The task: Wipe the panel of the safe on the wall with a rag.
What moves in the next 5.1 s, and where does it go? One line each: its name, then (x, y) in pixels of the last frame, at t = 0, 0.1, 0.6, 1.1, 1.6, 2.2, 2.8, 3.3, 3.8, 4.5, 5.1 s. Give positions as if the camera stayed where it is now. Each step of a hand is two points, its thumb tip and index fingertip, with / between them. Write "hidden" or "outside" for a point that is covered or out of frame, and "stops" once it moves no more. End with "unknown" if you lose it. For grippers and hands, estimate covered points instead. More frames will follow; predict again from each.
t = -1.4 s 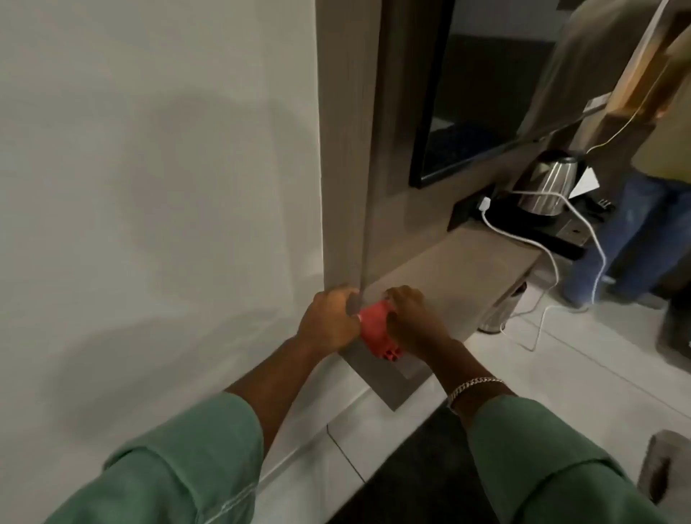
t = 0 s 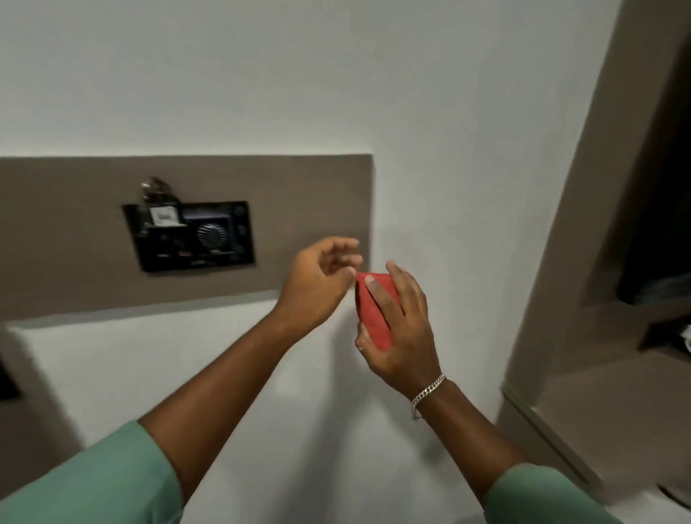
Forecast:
red folded rag: (377, 308) (339, 296) (189, 250) (189, 256) (194, 252) (220, 238) (229, 236) (233, 269) (199, 285) (215, 245) (178, 255)
left hand: (351, 270)/(359, 246) (275, 230)/(286, 202) (111, 221)/(92, 166) (123, 221)/(84, 164) stops
right hand: (362, 328)/(370, 275) (315, 311)/(323, 256) (165, 266)/(173, 216) (165, 267)/(180, 230) (170, 259)/(180, 218) (208, 238)/(210, 205) (216, 235)/(227, 203) (230, 263)/(262, 241) (197, 278)/(231, 255) (222, 242)/(229, 213) (166, 257)/(181, 217)

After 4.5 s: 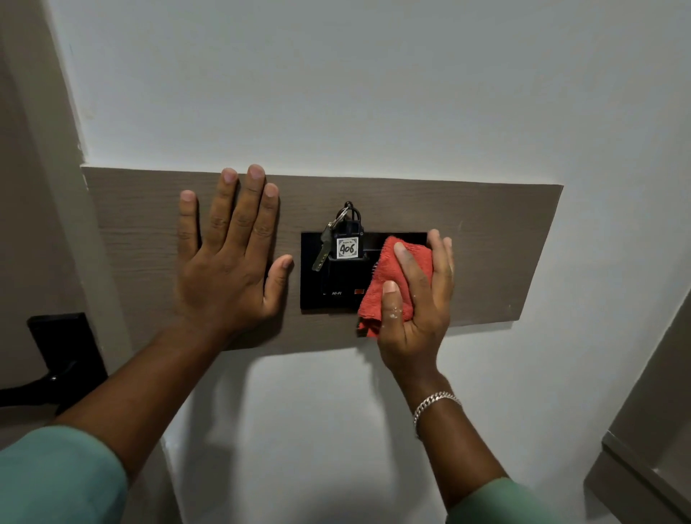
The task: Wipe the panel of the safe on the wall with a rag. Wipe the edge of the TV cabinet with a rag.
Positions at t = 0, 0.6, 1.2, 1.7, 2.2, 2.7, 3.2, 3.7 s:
red folded rag: (396, 283) (361, 295) (385, 274) (405, 256) (415, 375) (612, 439) outside outside
left hand: (285, 249)/(262, 180) (284, 249)/(263, 181) (284, 249)/(262, 181) (283, 255)/(259, 186) (410, 356)/(417, 348) (599, 424)/(588, 416) outside (676, 436)/(643, 426)
right hand: (399, 279)/(407, 245) (338, 295)/(361, 248) (374, 274)/(379, 235) (404, 275)/(384, 246) (408, 387)/(424, 315) (618, 431)/(613, 425) outside outside

